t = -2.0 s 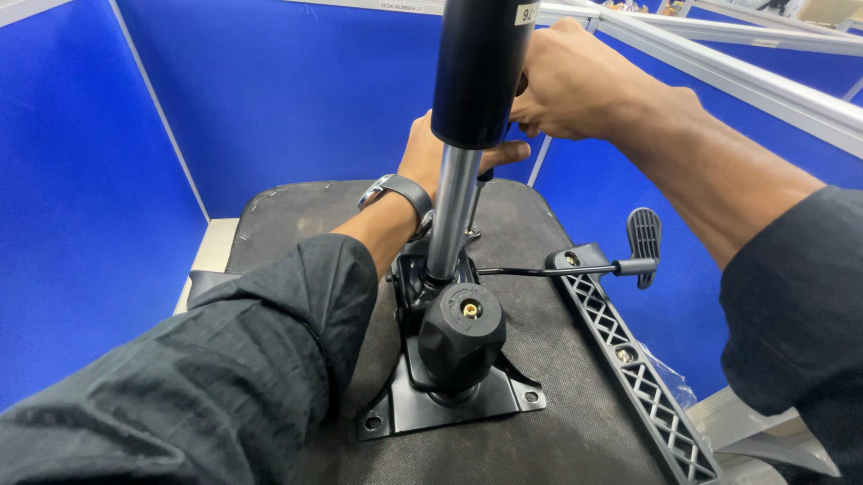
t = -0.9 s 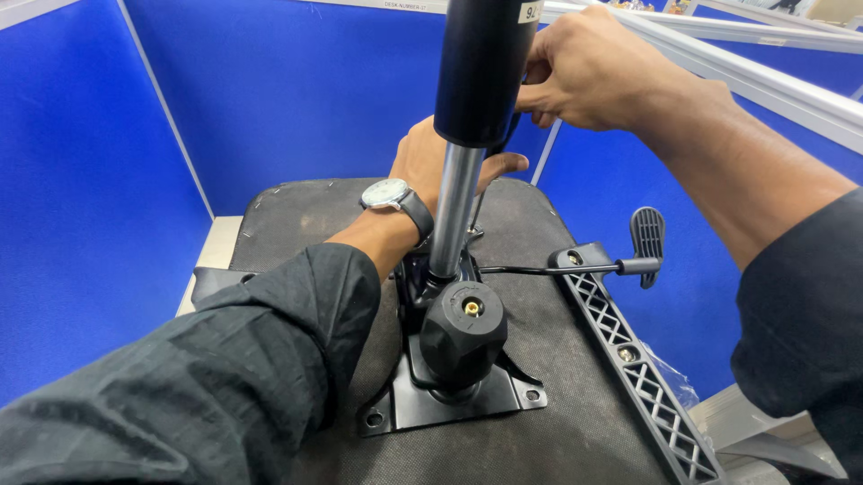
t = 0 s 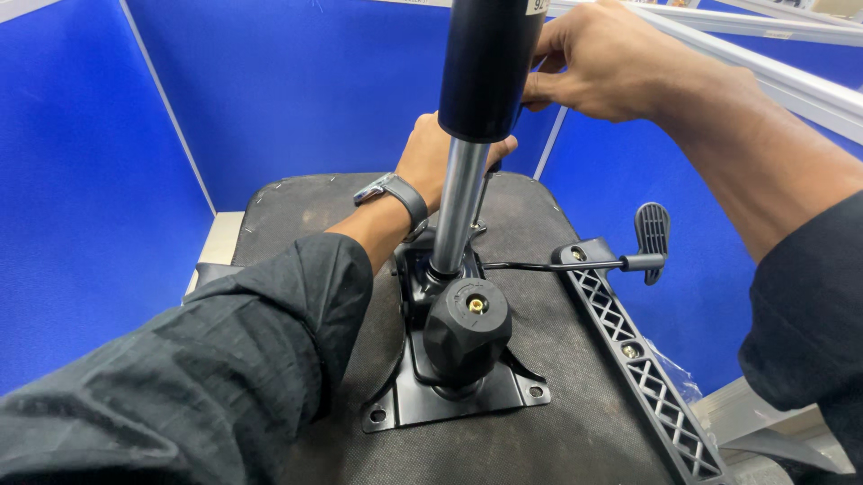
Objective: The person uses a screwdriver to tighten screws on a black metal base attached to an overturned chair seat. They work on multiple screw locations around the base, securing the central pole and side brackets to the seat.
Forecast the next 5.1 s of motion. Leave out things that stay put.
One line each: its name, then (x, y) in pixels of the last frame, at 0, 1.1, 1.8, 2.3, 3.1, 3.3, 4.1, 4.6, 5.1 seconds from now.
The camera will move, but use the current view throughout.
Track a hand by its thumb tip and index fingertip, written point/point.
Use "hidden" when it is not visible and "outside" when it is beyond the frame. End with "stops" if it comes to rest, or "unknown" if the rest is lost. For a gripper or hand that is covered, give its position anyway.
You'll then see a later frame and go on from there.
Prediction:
left hand: (516, 143)/(487, 155) (512, 143)/(495, 153) (538, 141)/(496, 104) (522, 134)/(495, 131) (533, 145)/(496, 138) (524, 133)/(495, 135) (530, 143)/(501, 131) (539, 145)/(515, 110) (515, 137)/(498, 135)
right hand: (516, 88)/(526, 86) (520, 86)/(513, 83) (523, 84)/(533, 81) (508, 107)/(514, 83) (493, 95)/(529, 84) (513, 97)/(522, 94) (512, 95)/(519, 87) (500, 90)/(531, 88) (530, 100)/(504, 70)

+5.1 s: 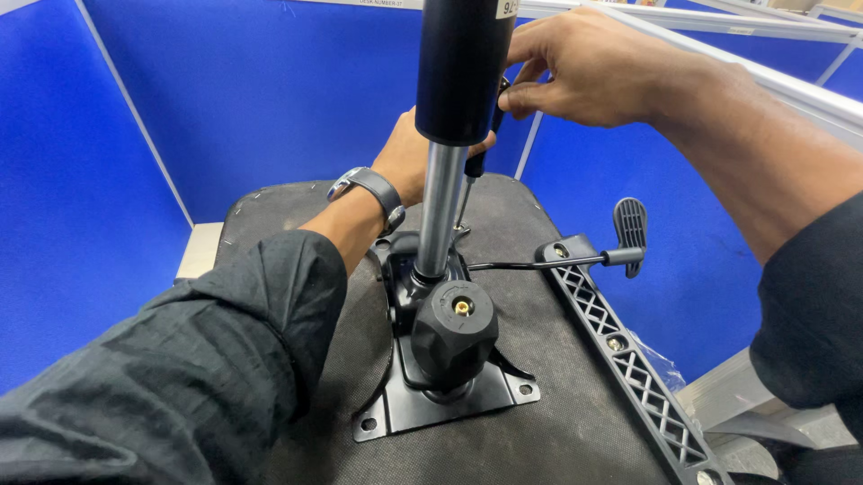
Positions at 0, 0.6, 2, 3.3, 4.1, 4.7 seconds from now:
left hand: (491, 139)/(475, 138) (507, 150)/(477, 137) (509, 149)/(478, 135) (504, 155)/(470, 147) (505, 152)/(481, 130) (491, 149)/(469, 152)
right hand: (502, 102)/(475, 74) (503, 98)/(511, 96) (484, 93)/(504, 84) (493, 98)/(503, 97) (491, 98)/(493, 103) (477, 101)/(472, 104)

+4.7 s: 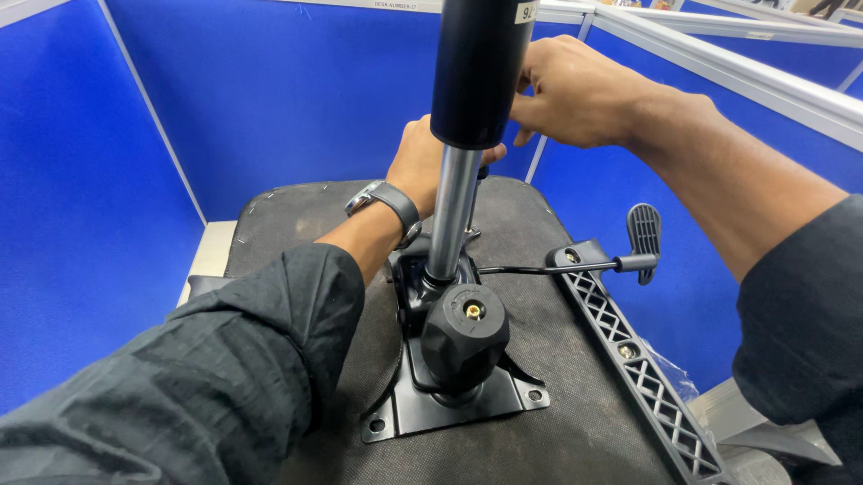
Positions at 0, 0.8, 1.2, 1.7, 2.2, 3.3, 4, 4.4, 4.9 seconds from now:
left hand: (503, 150)/(481, 152) (515, 148)/(478, 152) (505, 142)/(484, 153) (511, 152)/(491, 147) (510, 147)/(477, 155) (517, 157)/(482, 162) (480, 151)/(469, 151) (508, 139)/(476, 114) (500, 138)/(480, 147)
right hand: (491, 102)/(486, 105) (491, 93)/(516, 102) (493, 110)/(486, 103) (506, 100)/(516, 96) (508, 96)/(519, 103) (487, 100)/(521, 95) (508, 98)/(491, 90) (511, 88)/(511, 91) (499, 100)/(497, 83)

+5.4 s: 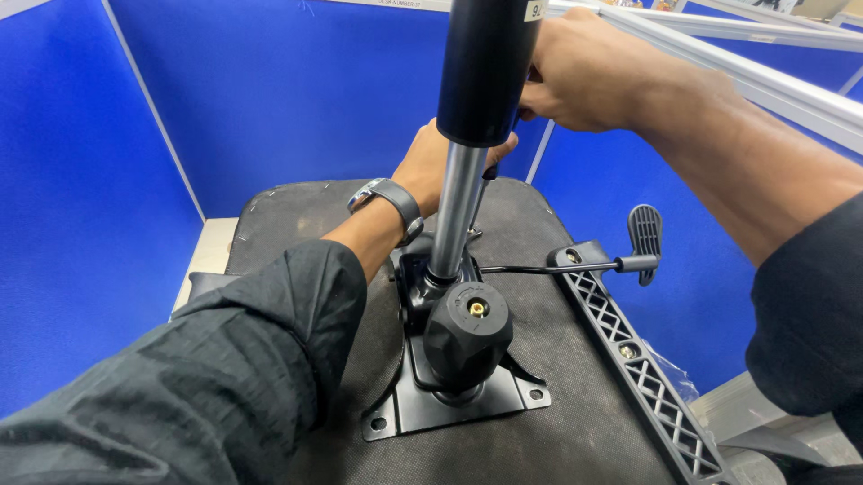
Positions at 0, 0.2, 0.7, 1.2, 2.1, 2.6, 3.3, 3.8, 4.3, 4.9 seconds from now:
left hand: (511, 146)/(485, 165) (539, 144)/(501, 118) (526, 143)/(493, 141) (516, 137)/(492, 146) (519, 140)/(498, 139) (533, 153)/(524, 123) (507, 145)/(483, 141) (513, 146)/(488, 134) (534, 155)/(495, 130) (506, 134)/(487, 136)
right hand: (516, 92)/(524, 95) (532, 95)/(525, 97) (510, 95)/(529, 104) (511, 95)/(517, 92) (512, 122)/(499, 93) (495, 111)/(501, 90) (496, 107)/(491, 91) (520, 96)/(514, 85) (485, 102)/(516, 80) (499, 86)/(500, 94)

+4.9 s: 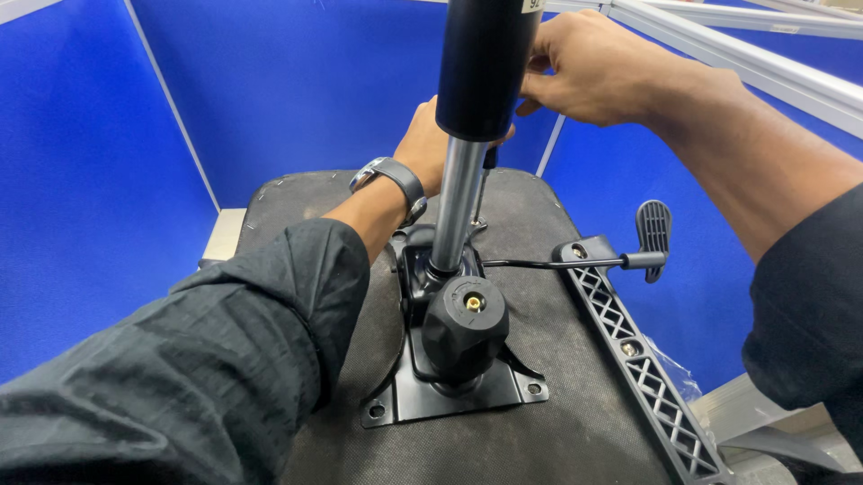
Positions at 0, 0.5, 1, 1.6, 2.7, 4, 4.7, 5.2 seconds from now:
black-handled screwdriver: (491, 156) (492, 166) (493, 159) (505, 157) (507, 161) (503, 167) (509, 170) (515, 155)
left hand: (511, 129)/(492, 132) (523, 139)/(491, 111) (519, 137)/(490, 136) (521, 140)/(496, 148) (518, 138)/(505, 141) (523, 152)/(499, 166) (535, 145)/(528, 168) (537, 150)/(533, 166)
right hand: (502, 81)/(504, 89) (520, 81)/(525, 87) (497, 79)/(518, 89) (509, 79)/(526, 82) (532, 104)/(524, 84) (509, 127)/(517, 119) (543, 115)/(546, 124) (533, 133)/(524, 104)

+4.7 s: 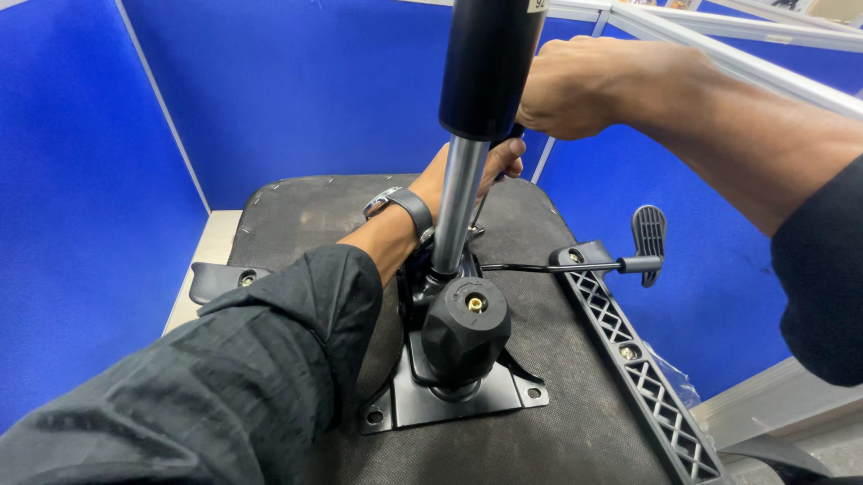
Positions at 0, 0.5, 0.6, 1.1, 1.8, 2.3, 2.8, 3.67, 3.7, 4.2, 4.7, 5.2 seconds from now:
left hand: (525, 143)/(518, 166) (526, 147)/(523, 163) (530, 144)/(529, 157) (541, 162)/(520, 131) (525, 156)/(508, 139) (530, 166)/(514, 156) (522, 160)/(491, 170) (525, 159)/(493, 167) (525, 159)/(492, 168) (522, 150)/(499, 150) (521, 154)/(493, 151) (521, 167)/(506, 145)
right hand: (533, 112)/(535, 121) (524, 130)/(514, 101) (525, 132)/(505, 100) (509, 116)/(560, 110) (529, 131)/(516, 106) (496, 107)/(502, 93) (504, 98)/(520, 106) (505, 103)/(520, 104) (508, 104)/(522, 108) (495, 125)/(494, 114) (504, 100)/(523, 94) (503, 93)/(547, 115)

